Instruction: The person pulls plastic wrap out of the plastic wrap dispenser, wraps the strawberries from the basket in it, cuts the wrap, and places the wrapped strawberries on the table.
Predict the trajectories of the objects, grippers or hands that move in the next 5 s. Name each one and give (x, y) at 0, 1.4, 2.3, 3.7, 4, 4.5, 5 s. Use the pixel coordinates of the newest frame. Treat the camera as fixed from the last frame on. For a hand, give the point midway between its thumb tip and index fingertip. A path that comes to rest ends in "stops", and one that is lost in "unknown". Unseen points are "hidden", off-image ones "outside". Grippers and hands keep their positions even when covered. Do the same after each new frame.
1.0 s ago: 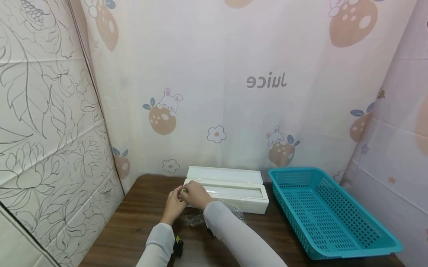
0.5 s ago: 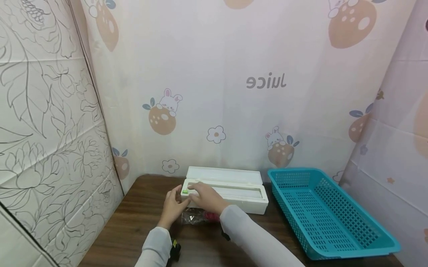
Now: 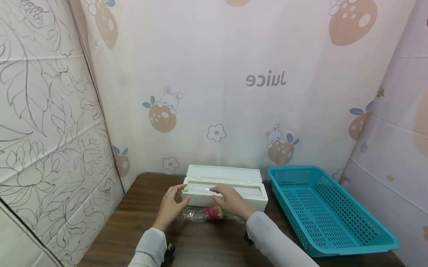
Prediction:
red strawberry: (213, 213) (216, 215) (221, 234) (223, 235) (222, 232) (222, 229) (223, 227)
clear plastic wrap sheet: (210, 215) (216, 214) (224, 223) (221, 232) (222, 231) (222, 228) (223, 227)
left hand: (194, 193) (219, 215) (224, 237) (226, 238) (226, 232) (225, 227) (226, 229)
right hand: (217, 195) (228, 217) (231, 237) (231, 233) (230, 229) (230, 226) (231, 223)

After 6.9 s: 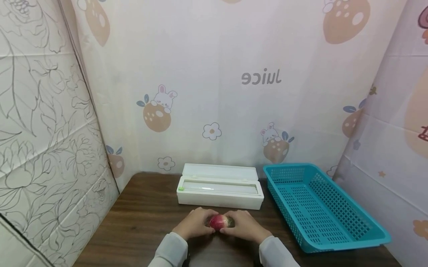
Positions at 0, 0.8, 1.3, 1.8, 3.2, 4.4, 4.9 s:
red strawberry: (220, 222) (220, 200) (221, 197) (219, 193) (224, 195) (217, 191) (220, 196)
clear plastic wrap sheet: (220, 222) (220, 200) (221, 197) (220, 193) (222, 196) (217, 193) (219, 196)
left hand: (223, 225) (227, 204) (227, 200) (225, 195) (230, 196) (223, 193) (226, 198)
right hand: (227, 226) (230, 203) (236, 198) (241, 195) (227, 200) (234, 196) (237, 195)

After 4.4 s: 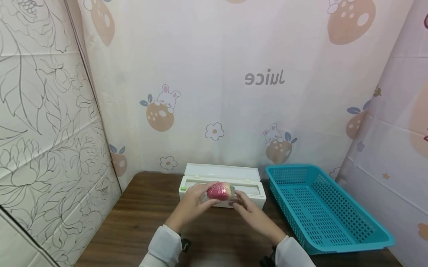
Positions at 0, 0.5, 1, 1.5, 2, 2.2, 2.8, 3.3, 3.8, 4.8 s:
red strawberry: (220, 191) (223, 196) (224, 198) (230, 195) (227, 194) (226, 194) (223, 193) (227, 192) (224, 194) (219, 193)
clear plastic wrap sheet: (220, 193) (221, 196) (223, 199) (229, 196) (226, 193) (225, 194) (223, 195) (226, 194) (223, 198) (219, 193)
right hand: (237, 197) (240, 196) (232, 198) (234, 195) (234, 194) (233, 194) (231, 193) (235, 192) (232, 194) (227, 193)

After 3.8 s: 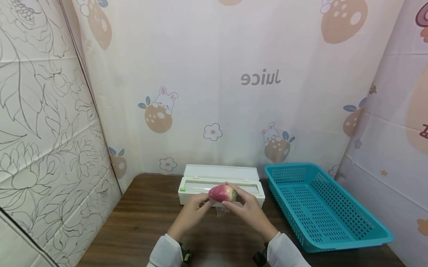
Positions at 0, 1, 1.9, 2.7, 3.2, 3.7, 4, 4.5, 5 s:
left hand: (223, 200) (223, 195) (216, 190) (221, 190) (220, 190) (217, 191) (219, 192) stops

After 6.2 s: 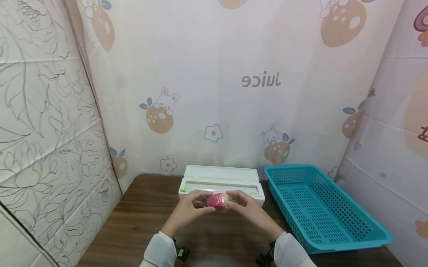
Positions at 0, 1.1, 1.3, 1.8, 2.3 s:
red strawberry: (218, 202) (222, 216) (221, 223) (224, 232) (223, 233)
clear plastic wrap sheet: (218, 202) (222, 216) (221, 223) (224, 232) (223, 233)
left hand: (221, 202) (224, 219) (223, 226) (225, 235) (224, 236)
right hand: (232, 198) (233, 217) (233, 225) (234, 234) (234, 236)

